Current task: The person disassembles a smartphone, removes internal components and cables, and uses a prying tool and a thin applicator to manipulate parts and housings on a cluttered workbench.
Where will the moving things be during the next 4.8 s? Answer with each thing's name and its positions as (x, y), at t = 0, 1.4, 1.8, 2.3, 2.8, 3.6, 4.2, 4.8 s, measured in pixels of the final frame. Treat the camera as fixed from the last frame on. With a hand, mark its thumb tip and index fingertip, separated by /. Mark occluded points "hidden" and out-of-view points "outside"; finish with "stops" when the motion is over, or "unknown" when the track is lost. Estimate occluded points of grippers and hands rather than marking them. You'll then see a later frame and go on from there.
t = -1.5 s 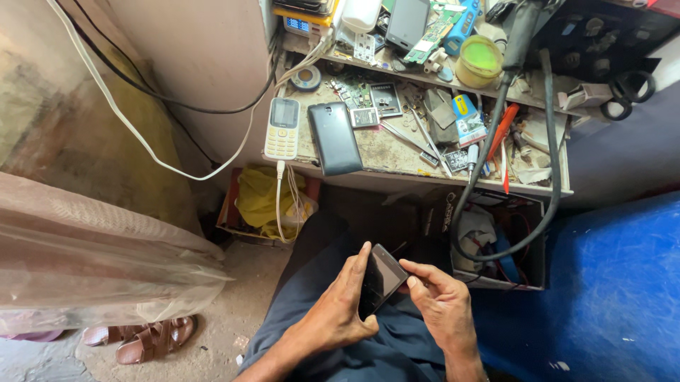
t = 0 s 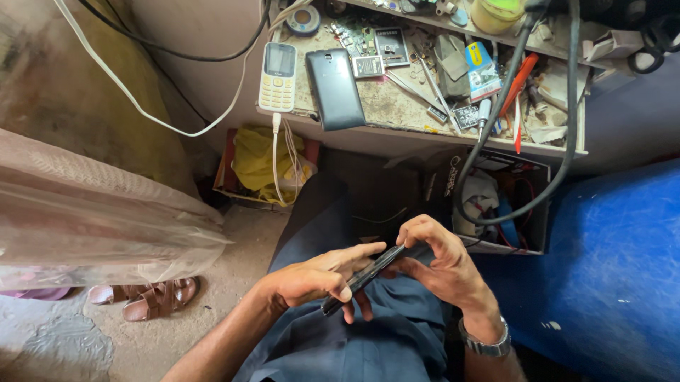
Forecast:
black smartphone body with white label: (362, 279) (362, 268) (357, 264) (347, 239) (347, 232) (354, 228) (335, 215) (331, 220)
black phone back cover: (367, 282) (365, 270) (368, 268) (386, 269) (399, 263) (395, 266) (375, 237) (379, 234)
left hand: (343, 296)/(387, 245) (345, 289)/(383, 230) (340, 284)/(381, 231) (316, 245)/(358, 231) (321, 251)/(366, 211) (353, 266)/(369, 211) (352, 247)/(343, 202) (310, 215)/(345, 195)
right hand: (390, 268)/(404, 244) (385, 254)/(398, 224) (389, 255)/(402, 232) (415, 249)/(408, 229) (424, 250)/(426, 234) (424, 252)/(419, 237) (383, 262)/(387, 228) (386, 254)/(387, 231)

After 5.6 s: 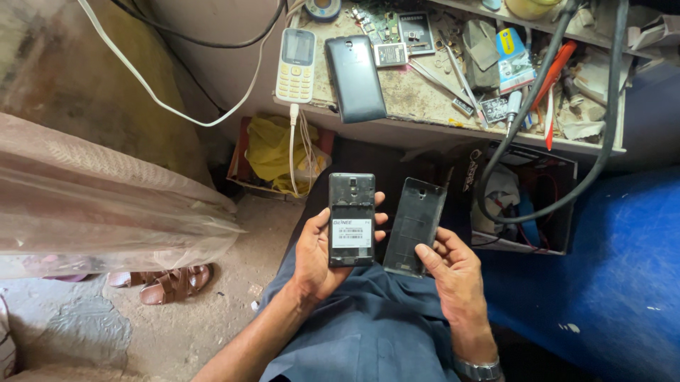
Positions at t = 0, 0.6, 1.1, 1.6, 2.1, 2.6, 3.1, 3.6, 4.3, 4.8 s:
black smartphone body with white label: (352, 219) (356, 223) (364, 227) (362, 227) (348, 231) stops
black phone back cover: (414, 227) (419, 227) (425, 227) (430, 227) stops
left hand: (328, 205)/(366, 190) (341, 223)/(357, 184) (362, 225)/(358, 192) (343, 215)/(353, 192) (346, 214)/(357, 202) (352, 230)/(356, 197) (355, 239)/(348, 185) stops
right hand: (422, 248)/(423, 228) (425, 248)/(426, 228) (432, 248)/(433, 227) (436, 248)/(438, 228) stops

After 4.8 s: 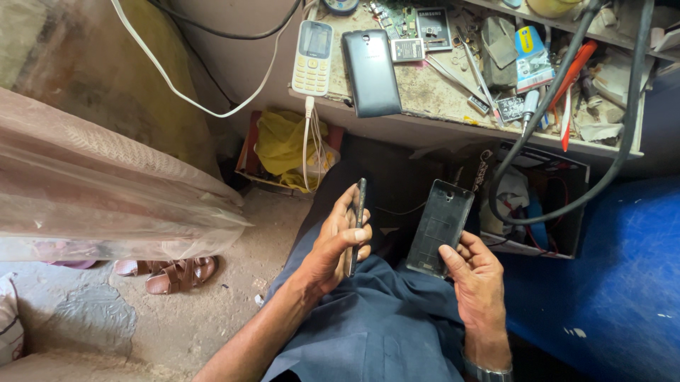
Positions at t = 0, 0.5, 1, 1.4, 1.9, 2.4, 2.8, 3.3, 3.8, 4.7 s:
black smartphone body with white label: (357, 227) (349, 226) (348, 228) (347, 232) (338, 238) (338, 237) (338, 239) (331, 241) (330, 245) (325, 243)
black phone back cover: (440, 228) (440, 229) (439, 228) (444, 216) (436, 105) (434, 81) (434, 63) stops
dark gray smartphone with glossy back: (371, 73) (371, 73) (371, 73) (371, 73) (371, 73) (371, 73) (371, 73) (366, 65) (472, 21) outside
left hand: (364, 235)/(357, 184) (336, 224)/(378, 210) (324, 218)/(393, 222) (321, 223)/(391, 219) (316, 233)/(377, 216) (319, 230)/(374, 216) (320, 232)/(375, 221) (313, 234)/(368, 223) (312, 239)/(367, 227) (304, 240)/(352, 216)
right hand: (445, 249)/(448, 229) (445, 249)/(448, 229) (445, 249)/(448, 229) (454, 235)/(456, 214) (450, 125)/(457, 107) (442, 107)/(455, 93) (425, 100)/(449, 76) (387, 101)/(374, 69) (492, 53)/(488, 46) outside

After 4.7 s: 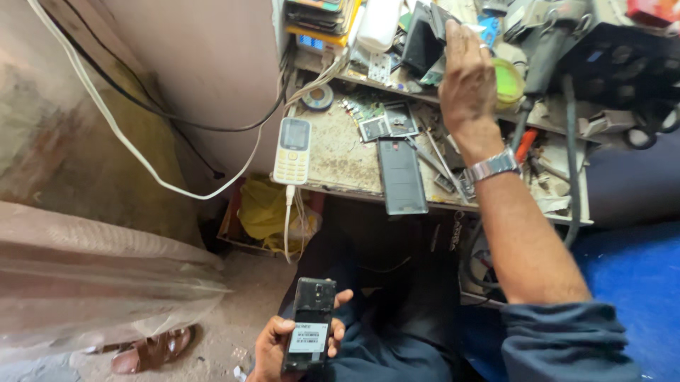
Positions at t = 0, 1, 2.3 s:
black smartphone body with white label: (310, 324) (326, 309) (329, 312)
dark gray smartphone with glossy back: (446, 32) (441, 48) (441, 48)
small silver-handled screwdriver: (485, 181) (485, 181) (499, 165)
left hand: (288, 324)/(335, 291) (303, 299)/(346, 267) (308, 284)/(354, 273)
right hand: (461, 53)/(458, 23) (489, 146)/(491, 142) (499, 169)/(511, 162)

